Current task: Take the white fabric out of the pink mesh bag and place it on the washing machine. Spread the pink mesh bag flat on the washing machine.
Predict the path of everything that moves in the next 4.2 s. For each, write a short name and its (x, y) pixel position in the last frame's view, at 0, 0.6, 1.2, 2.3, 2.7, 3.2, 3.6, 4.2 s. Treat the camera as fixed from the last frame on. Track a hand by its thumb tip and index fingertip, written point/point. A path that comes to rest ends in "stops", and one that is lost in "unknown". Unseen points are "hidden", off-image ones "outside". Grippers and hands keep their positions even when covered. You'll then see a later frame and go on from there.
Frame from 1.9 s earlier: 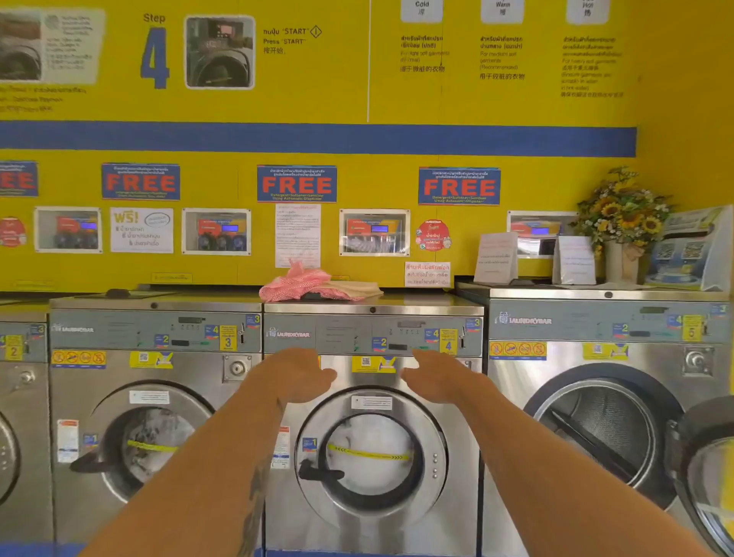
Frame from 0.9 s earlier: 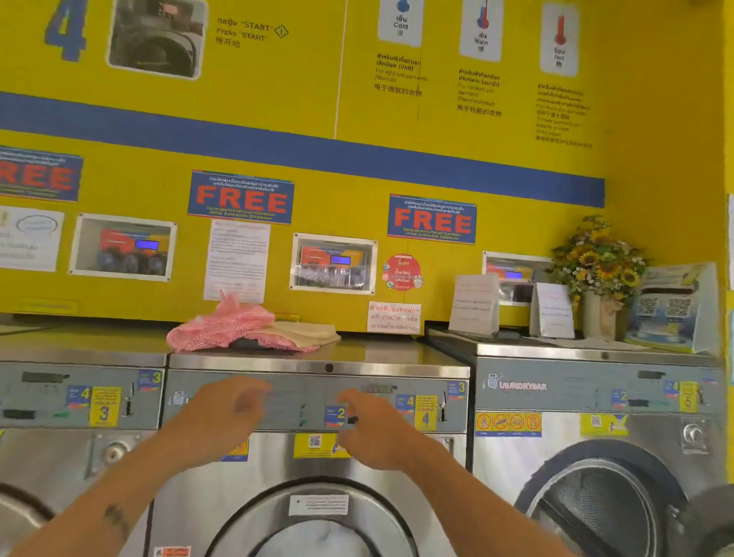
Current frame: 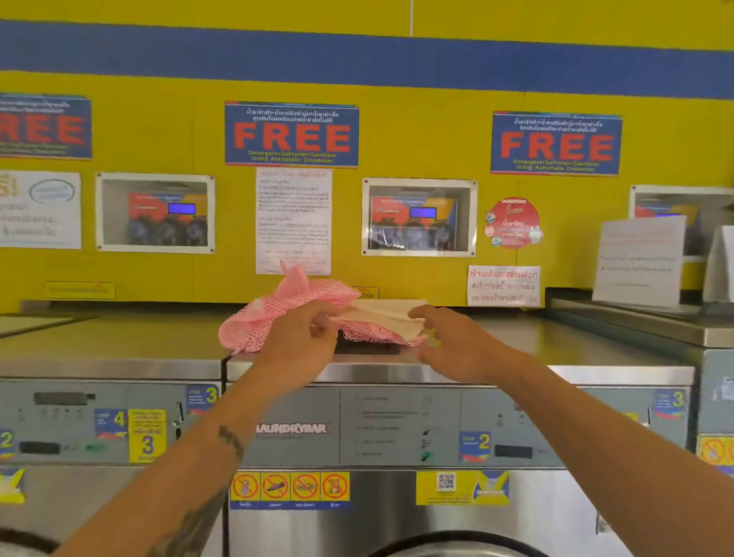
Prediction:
cream fabric bag: (384, 315) (377, 326) (374, 322) (459, 301) (497, 322) (480, 313) stops
pink mesh bag: (310, 299) (319, 317) (319, 323) (354, 335) (354, 335) (354, 335) (343, 328) (351, 313)
left hand: (335, 326)/(351, 312) (345, 313)/(334, 303) (337, 306)/(334, 296) (405, 290)/(405, 286) (432, 308)/(439, 304) (367, 287)/(367, 285) (348, 319)/(336, 302) (349, 306)/(352, 295)
right hand: (415, 351)/(405, 312) (369, 320)/(364, 300) (382, 311)/(366, 300) (474, 288)/(462, 281) (481, 321)/(469, 303) (423, 309)/(409, 298) (364, 325)/(347, 309) (361, 322)/(344, 302)

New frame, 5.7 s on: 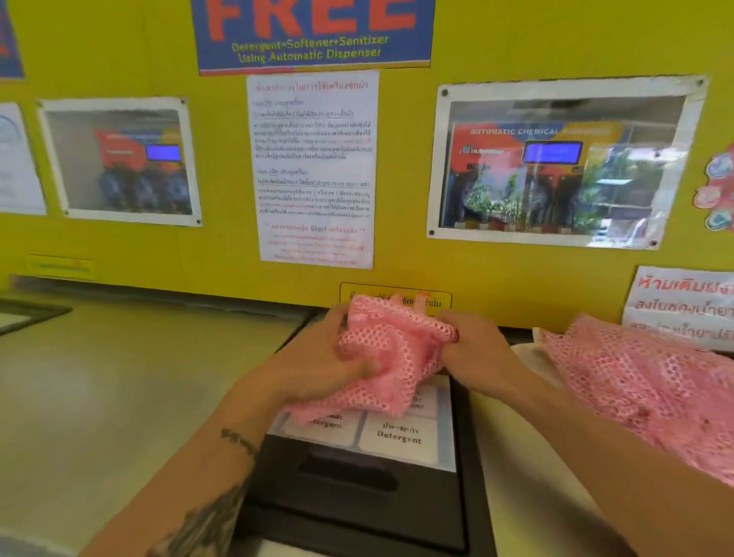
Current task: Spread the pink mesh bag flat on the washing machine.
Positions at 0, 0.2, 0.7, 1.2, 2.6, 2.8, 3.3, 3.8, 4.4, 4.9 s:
pink mesh bag: (384, 350) (396, 354) (418, 379) (394, 400) (424, 365) (425, 405) (428, 413) (378, 446) (338, 408) (215, 421)
left hand: (388, 361)/(372, 309) (354, 342)/(357, 327) (310, 325)/(325, 315) (354, 341)/(374, 335) (271, 352)/(292, 353) (289, 357)/(315, 348) (405, 440)/(376, 450) (228, 436)/(247, 396) (269, 391)/(268, 357) (397, 449)/(383, 384)
right hand: (439, 351)/(426, 351) (480, 313)/(457, 309) (452, 303)/(443, 284) (433, 360)/(421, 343) (515, 271)/(502, 290) (499, 279)/(488, 288) (496, 409)/(465, 406) (481, 413)/(449, 387) (494, 385)/(473, 391) (393, 445)/(365, 423)

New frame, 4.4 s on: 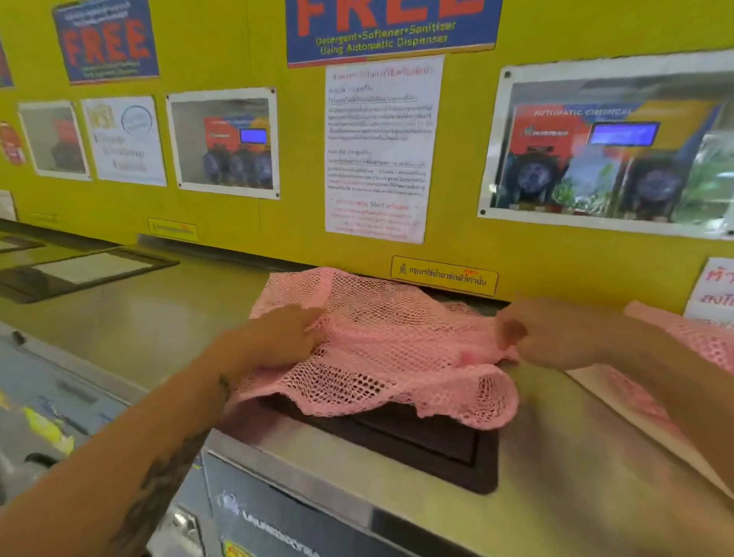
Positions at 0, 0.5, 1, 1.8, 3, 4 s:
pink mesh bag: (378, 350) (282, 335) (276, 325) (328, 359) (288, 323) (359, 385)
left hand: (324, 334)/(325, 309) (423, 381)/(419, 336) (363, 356)/(334, 358) (402, 355)/(414, 338) (413, 374)/(391, 373) (414, 320)/(422, 309)
right hand: (522, 350)/(501, 353) (421, 380)/(399, 360) (489, 321)/(470, 329) (503, 353)/(498, 305) (458, 390)/(467, 385) (462, 346)/(458, 318)

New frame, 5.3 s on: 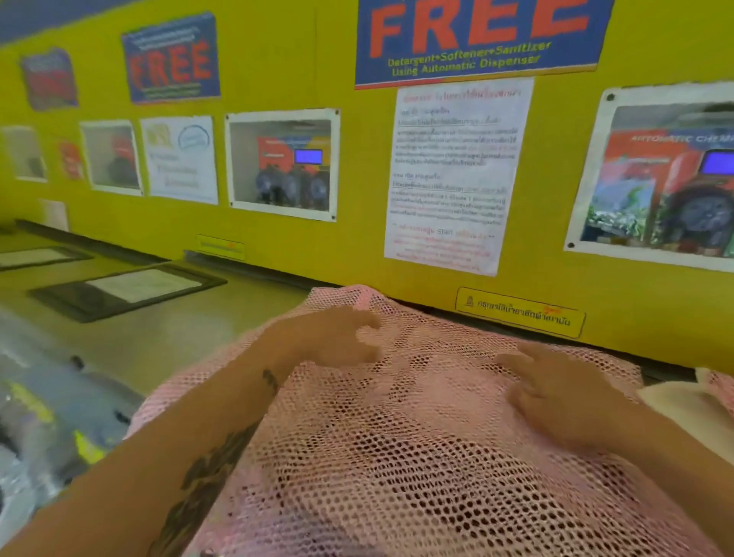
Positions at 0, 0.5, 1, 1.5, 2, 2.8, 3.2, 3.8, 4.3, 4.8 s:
pink mesh bag: (401, 436) (410, 438) (402, 468) (429, 502) stops
pink mesh bag: (723, 388) (723, 388) (723, 388) (723, 388) outside outside (612, 379) (623, 450) (538, 357) (454, 358)
left hand: (379, 352)/(373, 318) (302, 364)/(293, 340) (454, 402)/(452, 378) (589, 502)/(562, 438) outside (581, 295)/(583, 318) (412, 284)/(408, 297) (479, 371)/(497, 357) (442, 224)/(432, 245) (336, 275)/(338, 286)
right hand: (497, 385)/(487, 357) (463, 420)/(456, 382) (574, 508)/(523, 434) outside/(675, 424) outside outside (690, 341)/(655, 324) (561, 402)/(531, 386) (680, 348)/(676, 362) (616, 299)/(611, 305)

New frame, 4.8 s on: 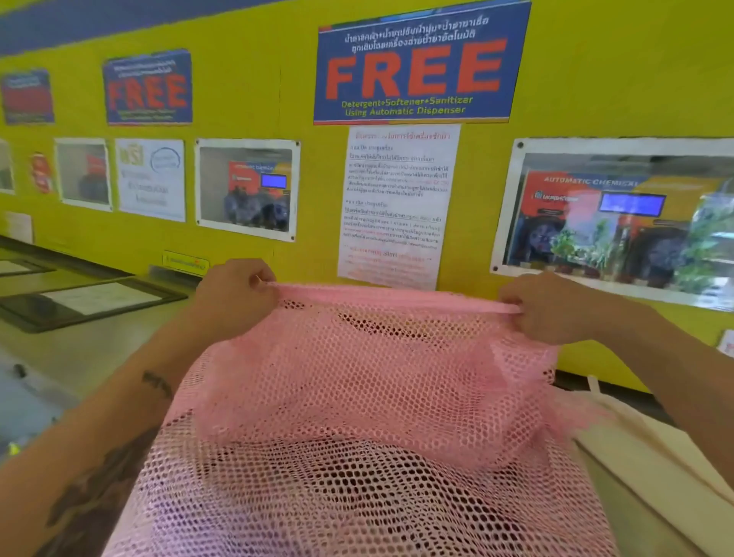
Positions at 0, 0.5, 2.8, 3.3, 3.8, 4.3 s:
pink mesh bag: (384, 368) (376, 375) (288, 372) (311, 356) (287, 381) (312, 369)
left hand: (274, 289)/(274, 299) (251, 308)/(255, 302) (251, 363)/(272, 355) (373, 368)/(357, 312) (417, 382)/(407, 385) (472, 372)/(414, 291)
right hand: (516, 315)/(509, 320) (486, 304)/(489, 311) (441, 392)/(427, 363) (495, 255)/(481, 267) (470, 364)/(444, 353) (465, 319)/(461, 319)

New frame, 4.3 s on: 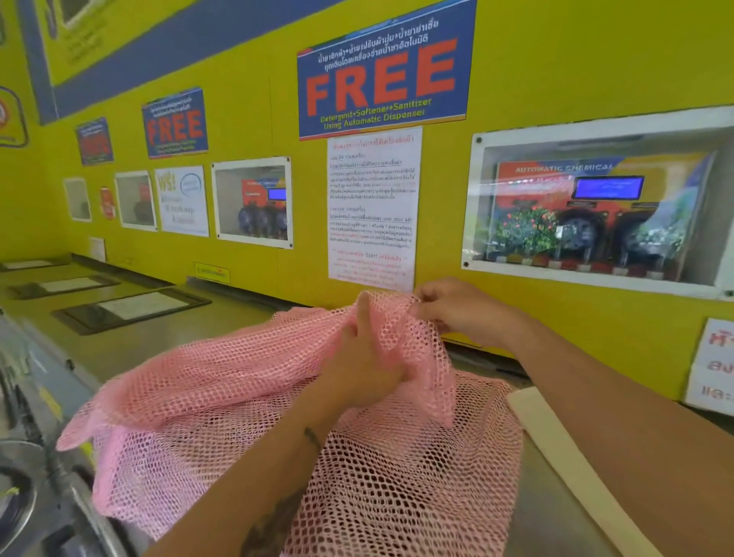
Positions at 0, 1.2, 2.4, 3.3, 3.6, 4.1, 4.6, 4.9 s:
pink mesh bag: (275, 362) (322, 423) (356, 480) (267, 430) (235, 425) (223, 404) (245, 405) (247, 399)
left hand: (417, 365)/(365, 290) outside/(337, 455) (252, 483)/(235, 441) (132, 381)/(140, 384) (140, 382)/(143, 386) (125, 345)/(132, 342) (197, 364)/(209, 348) (198, 365)/(211, 347)
right hand: (409, 314)/(403, 314) (468, 386)/(459, 325) (405, 405)/(386, 376) (240, 349)/(222, 336) (256, 340)/(240, 337) (258, 297)/(249, 299) (291, 324)/(288, 322) (281, 312)/(278, 314)

